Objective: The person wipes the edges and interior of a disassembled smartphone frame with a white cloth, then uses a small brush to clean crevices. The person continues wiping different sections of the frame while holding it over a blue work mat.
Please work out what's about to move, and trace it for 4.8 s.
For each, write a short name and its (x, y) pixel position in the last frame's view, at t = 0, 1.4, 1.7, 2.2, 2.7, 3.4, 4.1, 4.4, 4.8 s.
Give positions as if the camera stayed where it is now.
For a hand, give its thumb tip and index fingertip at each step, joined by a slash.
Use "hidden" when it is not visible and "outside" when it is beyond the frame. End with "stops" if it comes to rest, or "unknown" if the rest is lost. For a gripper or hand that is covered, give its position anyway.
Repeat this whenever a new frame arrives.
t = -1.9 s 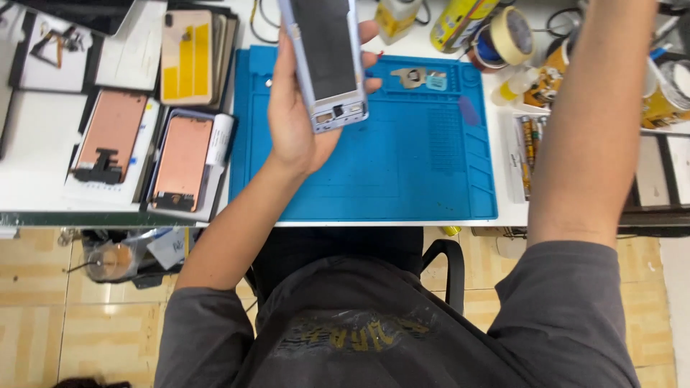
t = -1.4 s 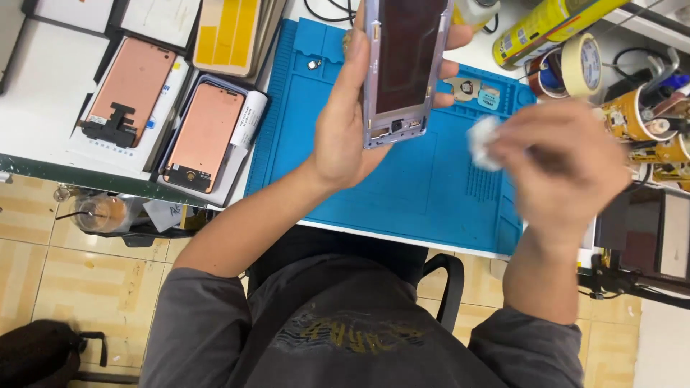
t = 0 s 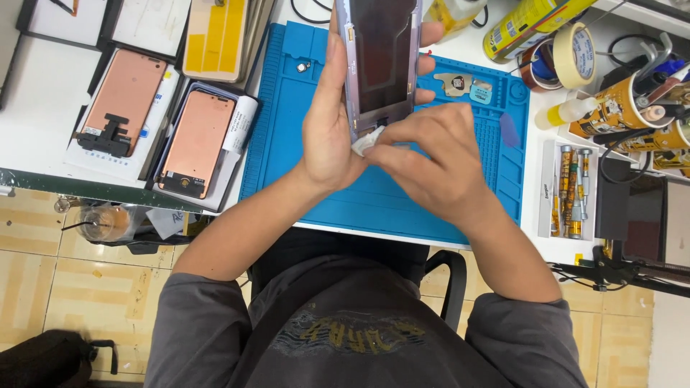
lavender smartphone frame: (379, 56) (384, 49) (382, 47) (380, 45) (384, 48) (383, 38) (382, 55) (382, 53) (386, 51)
small white cloth: (369, 140) (388, 132) (382, 131) (384, 128) (406, 138) (413, 147) (376, 146) (378, 145) (373, 144)
left hand: (334, 47)/(411, 19) (340, 48)/(388, 4) (337, 50)/(382, 2) (338, 48)/outside (337, 51)/outside (328, 40)/(423, 20) (334, 53)/(393, 9) (335, 51)/(386, 4) (342, 49)/outside
right hand: (372, 149)/(371, 145) (374, 141)/(382, 142) (373, 135)/(381, 138) (374, 131)/(380, 137) (411, 140)/(418, 143) (425, 152)/(424, 152) (385, 146)/(375, 146) (377, 148)/(375, 145) (381, 139)/(379, 143)

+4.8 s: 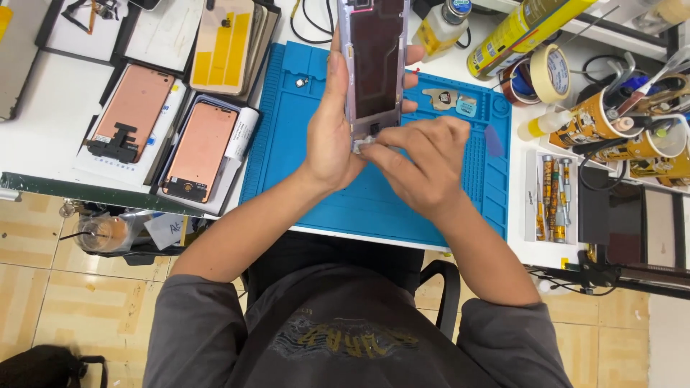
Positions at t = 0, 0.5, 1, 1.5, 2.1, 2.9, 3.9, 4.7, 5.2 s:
lavender smartphone frame: (374, 63) (372, 65) (368, 62) (366, 61) (368, 58) (363, 52) (394, 50) (404, 56) (406, 63)
small white cloth: (363, 143) (369, 144) (358, 144) (362, 140) (359, 138) (469, 111) (391, 129) (388, 133) (426, 140)
left hand: (335, 60)/(369, 17) (333, 63)/(370, 19) (332, 63)/(365, 19) (330, 59)/(360, 15) (330, 56)/(363, 13) (325, 51)/(403, 35) (360, 24)/(423, 20) (372, 33)/(436, 39) (363, 39)/(440, 39)
right hand: (371, 139)/(369, 143) (376, 144)/(372, 150) (374, 142)/(370, 149) (374, 140)/(368, 142) (376, 142)/(369, 148) (492, 116)/(489, 104) (398, 128)/(401, 125) (393, 134)/(399, 130) (423, 146)/(431, 143)

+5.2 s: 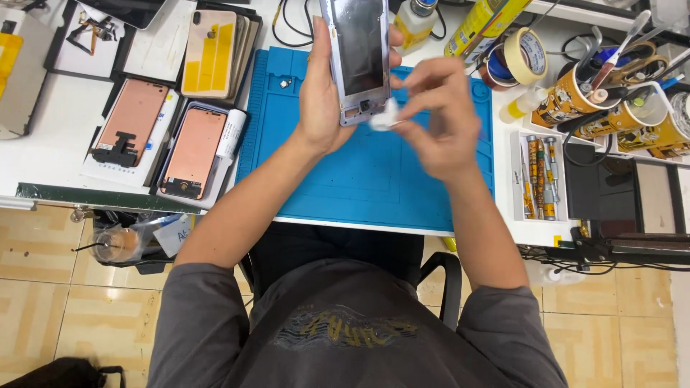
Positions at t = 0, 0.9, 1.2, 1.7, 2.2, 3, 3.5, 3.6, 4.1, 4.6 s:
lavender smartphone frame: (359, 45) (356, 42) (357, 42) (355, 42) (356, 44) (366, 50) (361, 48) (361, 47) (364, 101) (374, 112)
small white cloth: (386, 115) (362, 114) (359, 114) (351, 116) (343, 119) (460, 105) (562, 39) (564, 33) (556, 32) (552, 45)
left hand: (317, 26)/(387, 21) (317, 30)/(385, 20) (318, 28)/(380, 18) (318, 26)/(384, 22) (321, 28)/(381, 20) (323, 31)/(398, 24) (317, 26)/(392, 15) (316, 26)/(391, 17) (300, 84)/(417, 77) (304, 100)/(427, 101)
right hand: (384, 121)/(390, 117) (356, 111)/(363, 113) (354, 108)/(362, 109) (350, 109)/(357, 112) (349, 115)/(357, 114) (448, 115)/(455, 107) (594, 48)/(591, 27) (599, 49)/(584, 26) (563, 46)/(568, 34) (570, 40)/(566, 44)

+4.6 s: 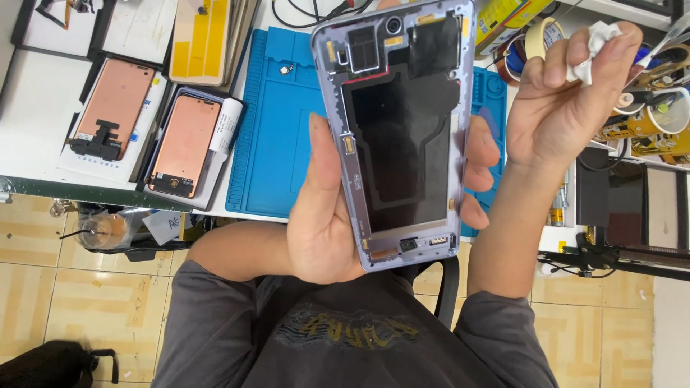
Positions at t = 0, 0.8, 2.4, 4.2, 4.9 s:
lavender smartphone frame: (397, 138) (353, 22) (345, 15) (354, 41) (360, 57)
small white cloth: (592, 51) outside hidden hidden (363, 123)
left hand: (313, 118)/(463, 128) outside outside (300, 9)/(397, 10) (313, 28)/(404, 38)
right hand: (616, 47)/(608, 51) outside unknown

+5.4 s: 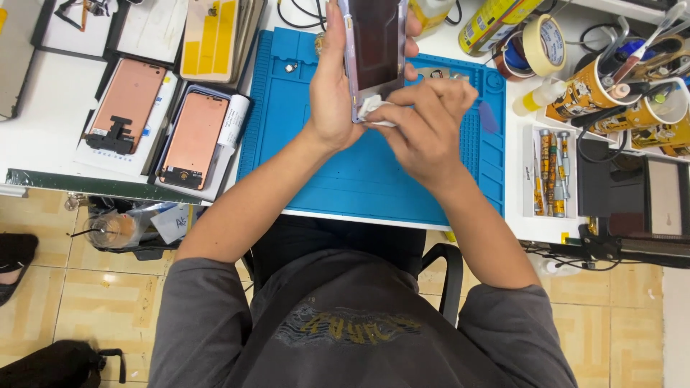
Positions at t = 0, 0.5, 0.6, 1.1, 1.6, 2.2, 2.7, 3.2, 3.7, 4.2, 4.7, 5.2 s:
lavender smartphone frame: (376, 39) (372, 37) (376, 37) (378, 35) (382, 39) (380, 42) (375, 38) (387, 41) (388, 38) (381, 33) (391, 43) (388, 40)
small white cloth: (373, 109) (377, 107) (384, 106) (543, 93) (407, 112) (382, 120) (398, 113) (372, 131) (384, 121) (481, 101) (396, 127) (383, 129)
left hand: (326, 9)/(408, 12) (327, 8)/(414, 14) (328, 7)/(413, 11) (328, 6)/(414, 2) (332, 9)/(423, 13) (334, 9)/(422, 25) (328, 9)/(411, 14) (344, 11)/(421, 16) (351, 18)/(419, 20) (340, 11)/(424, 4) (350, 19)/(430, 16) (347, 23)/(426, 24)
right hand: (369, 109)/(374, 111) (372, 112)/(374, 111) (374, 109)/(377, 110) (542, 110)/(546, 101) (410, 116)/(409, 114) (388, 111)/(386, 113) (402, 109)/(394, 115) (373, 120)/(371, 119) (381, 107)/(376, 113) (454, 110)/(461, 105) (388, 129)/(396, 125) (377, 128)/(382, 126)

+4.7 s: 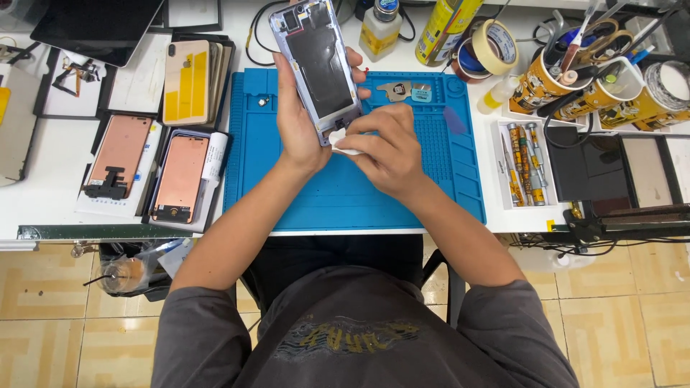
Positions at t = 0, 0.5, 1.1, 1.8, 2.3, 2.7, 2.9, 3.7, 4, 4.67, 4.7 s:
lavender smartphone frame: (318, 71) (315, 69) (308, 75) (310, 72) (322, 71) (326, 70) (333, 74) (326, 71) (338, 80) stops
small white cloth: (342, 141) (332, 145) (331, 142) (361, 128) (377, 128) (376, 122) (385, 96) (379, 107) (385, 99) stops
left hand: (277, 58)/(347, 44) (275, 61)/(345, 51) (266, 63)/(334, 49) (263, 55)/(342, 53) (281, 58)/(362, 60) (289, 57)/(361, 51) (293, 57)/(312, 10) (287, 63)/(300, 12) (299, 67)/(313, 19) (295, 62)/(319, 16) (299, 63)/(320, 17)
right hand: (336, 144)/(341, 140) (326, 145)/(330, 142) (331, 145)/(334, 140) (355, 125)/(364, 124) (369, 130)/(380, 126) (361, 125)/(371, 122) (375, 101)/(384, 99) (372, 106)/(373, 100) (374, 96)/(379, 92) stops

